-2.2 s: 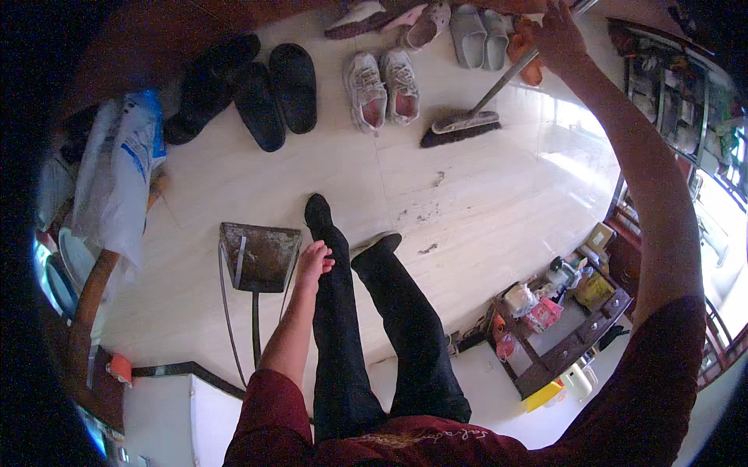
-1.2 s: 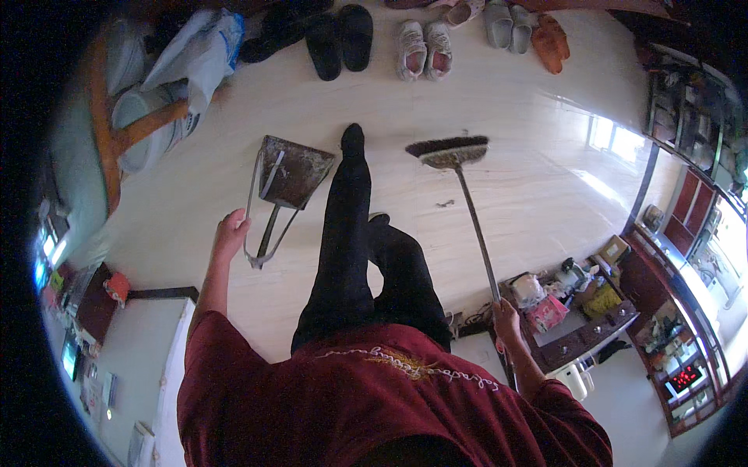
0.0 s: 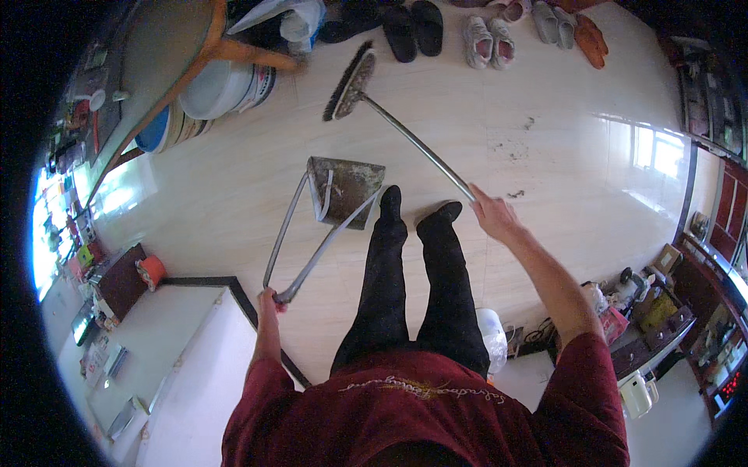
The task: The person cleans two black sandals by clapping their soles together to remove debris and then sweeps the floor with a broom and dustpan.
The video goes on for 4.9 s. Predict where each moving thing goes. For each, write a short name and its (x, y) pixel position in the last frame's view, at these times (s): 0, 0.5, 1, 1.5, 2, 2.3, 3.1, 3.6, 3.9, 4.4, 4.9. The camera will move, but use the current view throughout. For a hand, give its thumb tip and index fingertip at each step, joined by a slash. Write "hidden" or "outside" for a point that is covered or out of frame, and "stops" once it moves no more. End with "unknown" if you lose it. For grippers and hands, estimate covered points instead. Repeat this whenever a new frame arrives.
long-handled broom: (353, 85) (305, 81) (260, 47) (240, 64) (302, 77) (289, 65) (336, 71) (406, 123) (442, 106) (473, 127) (489, 99)
long-handled dustpan: (345, 191) (303, 212) (318, 213) (319, 214) (316, 209) (316, 205) (326, 201) (325, 208) (326, 208) (338, 202) (348, 198)
left hand: (271, 288)/(275, 295) (289, 313)/(294, 315) (299, 309)/(304, 312) (306, 305)/(312, 307) (306, 299)/(311, 301) (295, 299)/(301, 302) (282, 292)/(286, 295) (279, 290)/(283, 295) (279, 290)/(283, 295) (275, 288)/(278, 293) (271, 284)/(273, 290)
right hand: (473, 205)/(472, 184) (428, 63)/(414, 55) outside (259, 1)/(268, 1) (416, 11)/(413, 12) (389, 95)/(389, 88) (401, 185)/(404, 172) (443, 258)/(448, 246) (477, 253)/(481, 241) (510, 245)/(510, 239) (509, 201)/(505, 202)

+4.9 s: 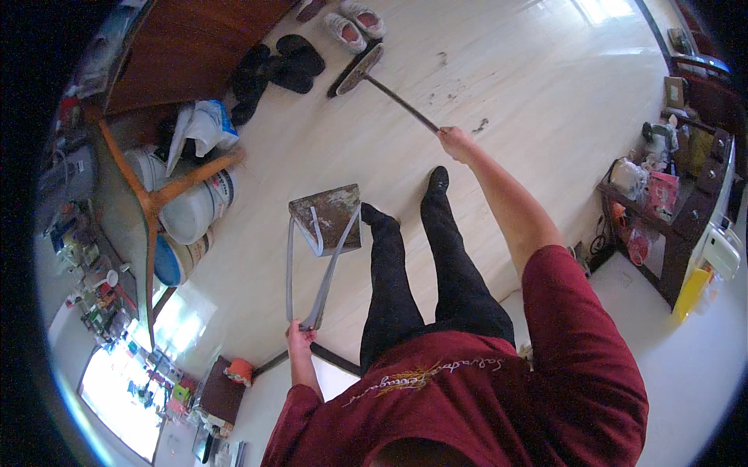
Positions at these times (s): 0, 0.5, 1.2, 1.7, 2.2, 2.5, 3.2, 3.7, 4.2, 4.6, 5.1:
long-handled broom: (358, 71) (374, 111) (321, 133) (321, 150) (279, 159) (264, 174) (262, 125) (288, 98) (344, 87) (432, 97) (378, 32)
long-handled dustpan: (327, 219) (323, 219) (315, 231) (283, 258) (292, 239) (301, 237) (302, 247) (298, 243) (301, 238) (316, 236) (286, 182)
left hand: (296, 318)/(303, 322) (300, 314)/(306, 318) (303, 323)/(311, 326) (293, 339)/(306, 340) (305, 331)/(313, 327) (315, 312)/(324, 311) (319, 307)/(328, 307) (318, 319)/(325, 321) (303, 323)/(310, 326) (291, 320)/(297, 326) (262, 268)/(273, 274)
right hand: (442, 134)/(444, 137) (474, 195)/(477, 198) (430, 190)/(437, 196) (375, 217)/(380, 226) (268, 205)/(269, 213) (251, 200)/(254, 200) (285, 79)/(290, 100) (342, 96)/(338, 109) (420, 146)/(420, 138) (501, 190)/(490, 183) (437, 110)/(429, 108)

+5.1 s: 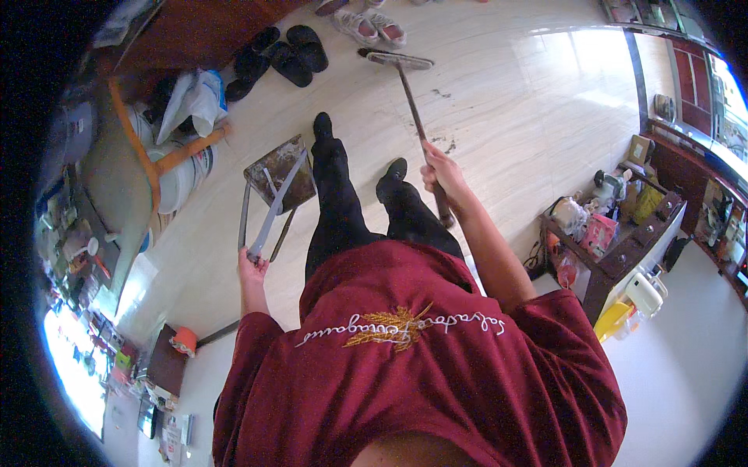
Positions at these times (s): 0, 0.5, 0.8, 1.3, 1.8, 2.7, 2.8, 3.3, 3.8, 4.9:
long-handled broom: (397, 61) (402, 92) (417, 90) (438, 87) (433, 101) (438, 96) (438, 96) (438, 96) (438, 96) (443, 83)
long-handled dustpan: (282, 174) (270, 136) (275, 133) (335, 114) stops
white sneaker with pink insole: (355, 27) (355, 27) (355, 27) (355, 27) (359, 22) (362, 37) (365, 45) (360, 57) (353, 38) (342, 35)
left hand: (243, 247)/(252, 254) (237, 204)/(248, 212) (230, 194)/(237, 204) (289, 83)/(287, 83) (375, 39)/(367, 35) (361, 19)/(363, 21) (364, 24)/(366, 26) (363, 37)/(364, 40) (362, 37)/(358, 34) (383, 46)/(379, 39)
right hand: (430, 152)/(422, 145) (410, 198)/(410, 190) (430, 187)/(437, 182) (471, 167)/(465, 165) (401, 169)/(413, 171) (417, 92)/(431, 85) (402, 77)/(421, 63) (406, 73)/(401, 77) (482, 132)/(491, 147) (423, 147)/(408, 151)

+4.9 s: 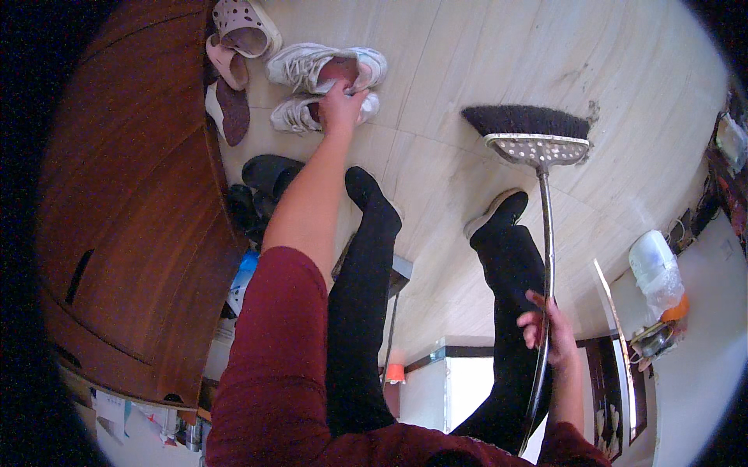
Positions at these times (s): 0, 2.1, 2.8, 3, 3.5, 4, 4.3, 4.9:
long-handled broom: (535, 142) (408, 280) (501, 275) (443, 322) (541, 259) (594, 313) (639, 305) (565, 378)
long-handled dustpan: (399, 272) (399, 272) (361, 320) (373, 332) (422, 375) (438, 369) (462, 363) (420, 361)
white sneaker with pink insole: (327, 69) (316, 282) stops
left hand: (365, 93)/(348, 84) (339, 384)/(347, 382) (368, 380)/(371, 378) (387, 396)/(387, 394) (399, 419)/(402, 417) (386, 420)/(385, 419) (379, 433)/(378, 429) (338, 437)/(336, 439)
right hand: (554, 298)/(532, 297) (565, 341)/(571, 345) (619, 345)/(630, 339) (594, 365)/(607, 355) (651, 292)/(661, 281) (670, 322)/(675, 316) (668, 327)/(670, 323) (515, 415)/(511, 417)

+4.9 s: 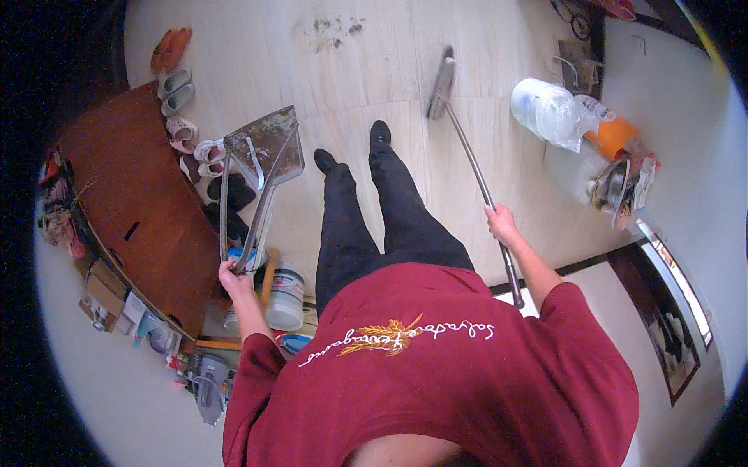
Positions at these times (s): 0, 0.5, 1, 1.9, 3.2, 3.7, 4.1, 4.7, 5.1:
long-handled broom: (442, 84) (454, 127) (322, 25) (291, 25) (512, 46) outside (549, 37) (574, 51) (575, 58)
long-handled dustpan: (265, 147) (254, 132) (240, 126) (237, 111) (271, 65) (305, 32) (307, 36) (356, 29) (381, 16)
left hand: (228, 257)/(227, 261) (210, 237)/(208, 238) (204, 211)/(205, 209) (199, 201)/(199, 200) (180, 164)/(182, 167) (192, 99)/(194, 102) (220, 94)/(222, 98) (243, 60)/(243, 66) (258, 58)/(261, 62)
right hand: (486, 205)/(490, 214) (446, 169)/(448, 173) (328, 67)/(329, 69) (264, 35)/(262, 36) (468, 77)/(470, 79) (517, 74)/(522, 73) (516, 50)/(515, 50) (541, 34)/(543, 36) (553, 30)/(551, 29)

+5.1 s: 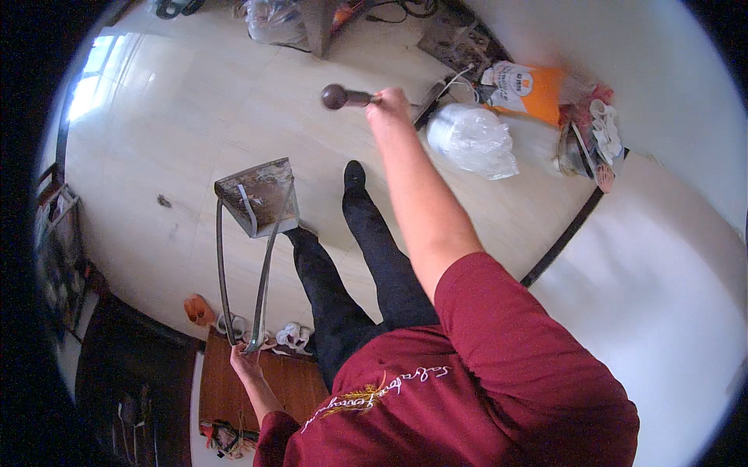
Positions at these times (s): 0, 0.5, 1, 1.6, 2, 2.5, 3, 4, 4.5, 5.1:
long-handled broom: (430, 102) (403, 79) (392, 108) (416, 82) (395, 71) (391, 57) (382, 48) (351, 70) (348, 48) (317, 51)
long-handled dustpan: (258, 197) (256, 225) (250, 213) (255, 210) (254, 214) (253, 209) (257, 209) (253, 210) (252, 211) (244, 213)
left hand: (238, 345)/(241, 344) (236, 329)/(239, 331) (239, 329)/(242, 329) (237, 334)/(240, 334) (245, 329)/(248, 329) (248, 325)/(251, 324) (244, 323)/(247, 324) (247, 308)/(251, 309) stops
right hand: (384, 92)/(381, 93) (405, 178)/(407, 168) (401, 102)/(400, 105) (398, 117)/(400, 121) (406, 158)/(408, 148) (409, 149)/(411, 137) (391, 143)/(399, 124) (362, 152)/(368, 137) (366, 102)/(368, 88) (387, 134)/(391, 114)

